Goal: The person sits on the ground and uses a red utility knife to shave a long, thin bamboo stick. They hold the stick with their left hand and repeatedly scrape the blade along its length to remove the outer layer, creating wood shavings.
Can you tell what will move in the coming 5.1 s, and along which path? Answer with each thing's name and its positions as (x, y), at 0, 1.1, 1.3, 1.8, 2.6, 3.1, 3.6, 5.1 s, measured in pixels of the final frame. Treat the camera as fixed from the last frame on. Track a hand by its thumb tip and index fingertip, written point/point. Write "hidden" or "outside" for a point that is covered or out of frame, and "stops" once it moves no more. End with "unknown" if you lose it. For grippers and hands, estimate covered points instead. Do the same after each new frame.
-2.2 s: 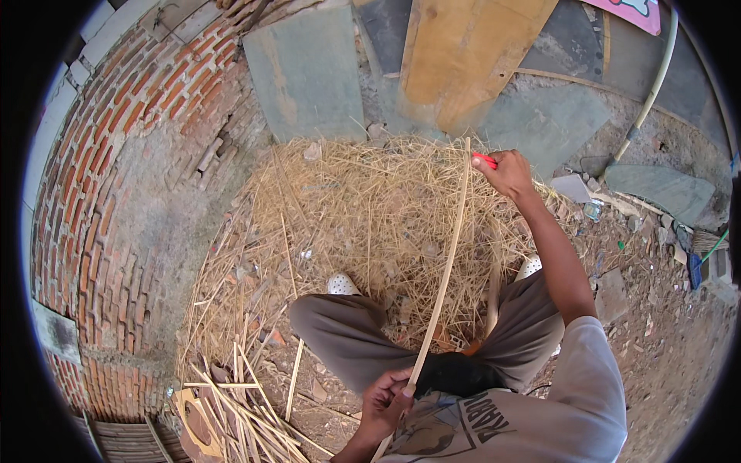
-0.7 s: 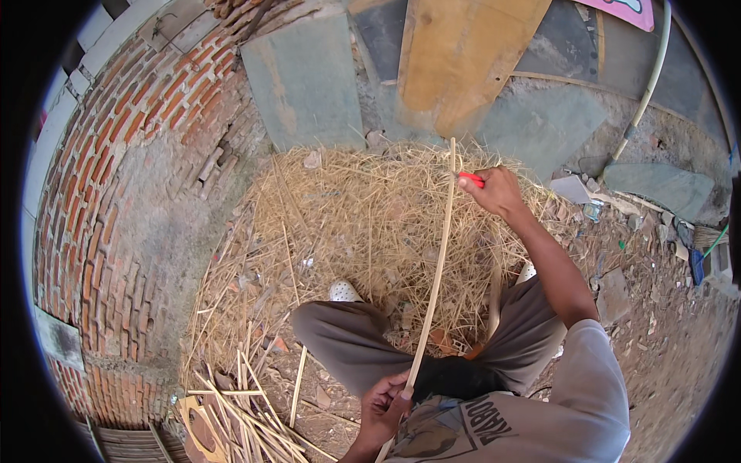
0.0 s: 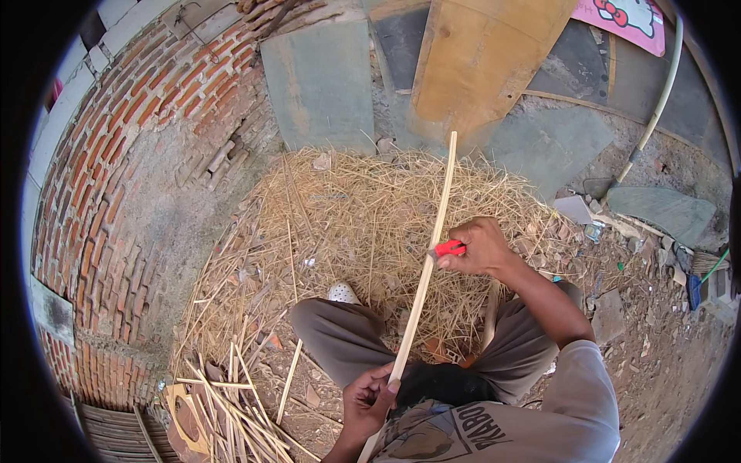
long thin bamboo stick: (420, 296) (431, 302) (444, 307) (408, 297) (424, 299) (445, 311) (409, 295) (470, 308)
red utility knife: (449, 248) (487, 185) (504, 170) (463, 228) (467, 212) (506, 169) (450, 247) (527, 166)
left hand: (395, 382)/(392, 364) (403, 389)/(400, 367) (408, 397)/(407, 374) (390, 381)/(385, 361) (396, 388)/(394, 367) (406, 402)/(406, 379) (385, 384)/(381, 363) (402, 411)/(404, 391)
right hand: (434, 265)/(458, 247) (469, 187)/(492, 197) (489, 167)/(507, 186) (446, 240)/(475, 235) (450, 223)/(476, 218) (493, 164)/(509, 182) (432, 264)/(455, 247) (514, 156)/(526, 181)

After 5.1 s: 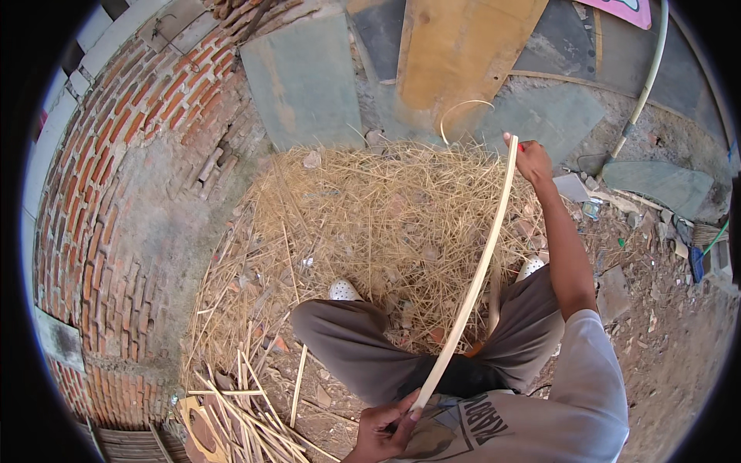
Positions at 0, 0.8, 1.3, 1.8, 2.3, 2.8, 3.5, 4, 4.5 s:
long thin bamboo stick: (471, 297) (415, 283) (440, 289) (430, 288) (418, 288) (430, 287) (411, 290) (418, 285) (449, 298)
red utility knife: (519, 147) (444, 233) (486, 166) (509, 153) (455, 207) (464, 199) (474, 195) (454, 215) (499, 153)
left hand: (410, 407)/(411, 387) (397, 380)/(395, 358) (407, 392)/(407, 370) (404, 391)/(400, 369) (400, 379)/(398, 357) (408, 385)/(410, 364) (396, 383)/(397, 381) (402, 376)/(399, 355) (414, 395)/(414, 399)
right hand: (504, 138)/(519, 163) (431, 257)/(458, 235) (467, 171)/(492, 183) (496, 148)/(512, 176) (437, 223)/(460, 217) (445, 214)/(471, 210) (458, 201)/(479, 206) (439, 230)/(470, 215) (484, 153)/(502, 165)

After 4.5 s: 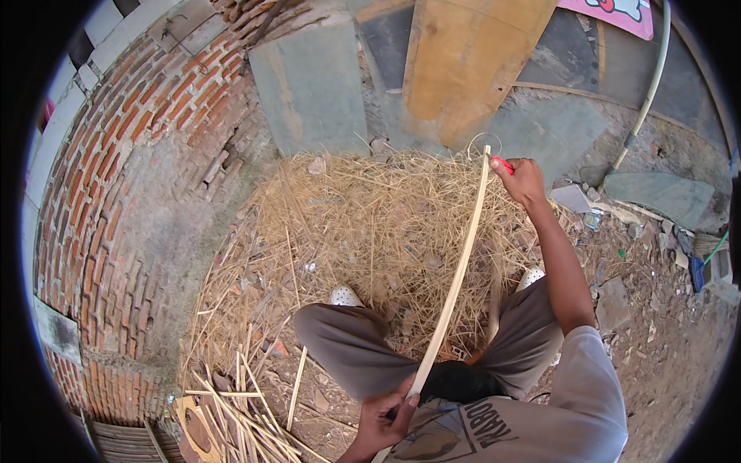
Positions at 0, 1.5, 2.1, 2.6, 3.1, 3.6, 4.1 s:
long thin bamboo stick: (450, 304) (432, 306) (404, 305) (410, 302) (414, 298) (411, 300) (437, 315)
red utility knife: (502, 164) (476, 190) (489, 187) (440, 245) (444, 237) (441, 237) (486, 177)
left hand: (413, 399)/(413, 403) (405, 396)/(407, 377) (388, 394)/(388, 377) (395, 388)/(393, 366) (395, 384)/(395, 362) (393, 382)/(393, 359) (401, 401)/(404, 383)
right hand: (488, 163)/(505, 176) (460, 196)/(484, 202) (473, 188)/(493, 204) (427, 263)/(451, 248) (430, 255)/(456, 240) (429, 255)/(456, 239) (471, 178)/(493, 199)

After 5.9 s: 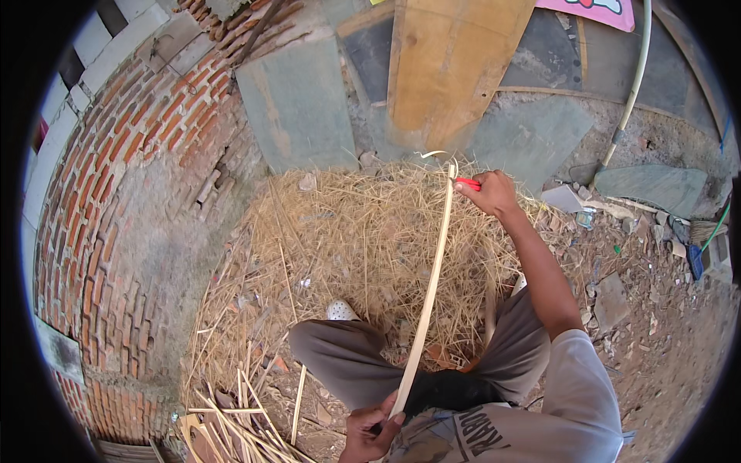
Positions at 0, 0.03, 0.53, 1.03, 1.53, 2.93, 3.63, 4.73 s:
long thin bamboo stick: (427, 311) (431, 312) (403, 299) (392, 297) (412, 301) (425, 299) (381, 291) (408, 283)
red utility knife: (468, 183) (474, 179) (442, 235) (446, 226) (437, 233) (465, 187) (443, 233) (440, 230)
left hand: (403, 417)/(405, 396) (405, 418)/(410, 398) (380, 410)/(379, 389) (369, 403)/(371, 386) (388, 402)/(391, 389) (394, 410)/(396, 397) (373, 398)/(367, 378) (389, 401)/(391, 381)
right hand: (455, 186)/(480, 193) (459, 181)/(483, 190) (425, 250)/(445, 239) (426, 238)/(454, 238) (420, 246)/(444, 241) (447, 193)/(472, 202) (432, 244)/(463, 238) (425, 249)/(455, 231)

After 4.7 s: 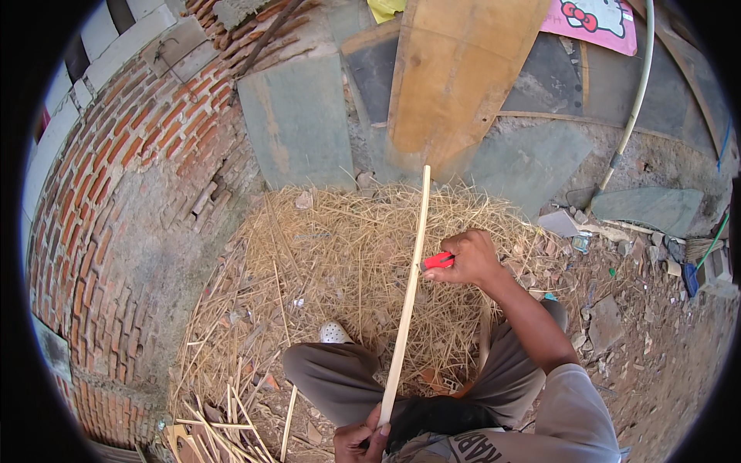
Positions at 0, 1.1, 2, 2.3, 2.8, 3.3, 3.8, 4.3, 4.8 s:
long thin bamboo stick: (406, 313) (374, 329) (405, 327) (425, 329) (393, 325) (407, 327) (431, 334) (399, 328) (428, 335)
red utility knife: (439, 260) (475, 208) (431, 257) (464, 210) (429, 280) (442, 252) (502, 193) (427, 276) (472, 210)
left hand: (385, 428)/(387, 409) (364, 435)/(363, 418) (382, 425)/(380, 411) (391, 436)/(391, 420) (373, 426)/(370, 408) (382, 433)/(381, 415) (390, 444)/(391, 427) (377, 429)/(374, 410) (388, 441)/(391, 425)
right hand: (424, 279)/(454, 261) (458, 207)/(481, 227) (416, 270)/(441, 262) (449, 212)/(470, 222) (415, 294)/(440, 280) (424, 263)/(448, 257) (487, 183)/(497, 209) (410, 294)/(436, 280) (456, 209)/(476, 222)

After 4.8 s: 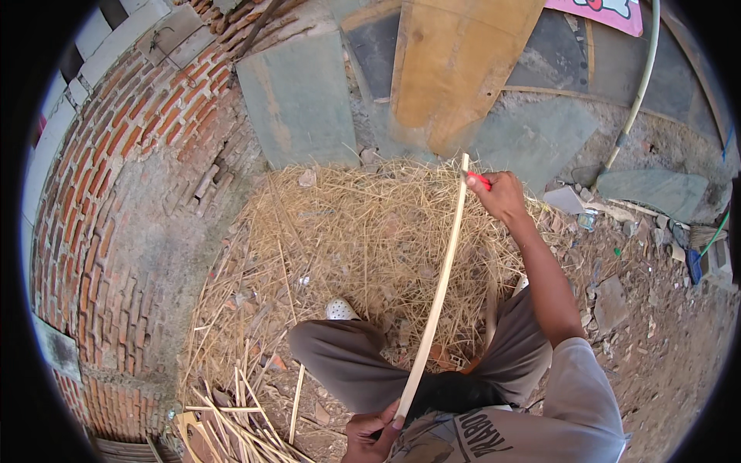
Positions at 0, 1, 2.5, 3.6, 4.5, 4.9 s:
long thin bamboo stick: (437, 308) (420, 270) (387, 307) (408, 327) (383, 329) (388, 326)
red utility knife: (479, 181) (491, 174) (410, 277) (433, 228) (404, 283) (408, 285)
left hand: (397, 419)/(400, 402) (402, 309)/(403, 293) (381, 299)/(395, 302) (403, 329)/(416, 331) (374, 331)/(390, 334) (380, 337)/(395, 340)
right hand: (463, 180)/(483, 193) (472, 167)/(469, 175) (400, 291)/(427, 274) (418, 240)/(447, 233) (394, 302)/(424, 280) (399, 301)/(428, 285)

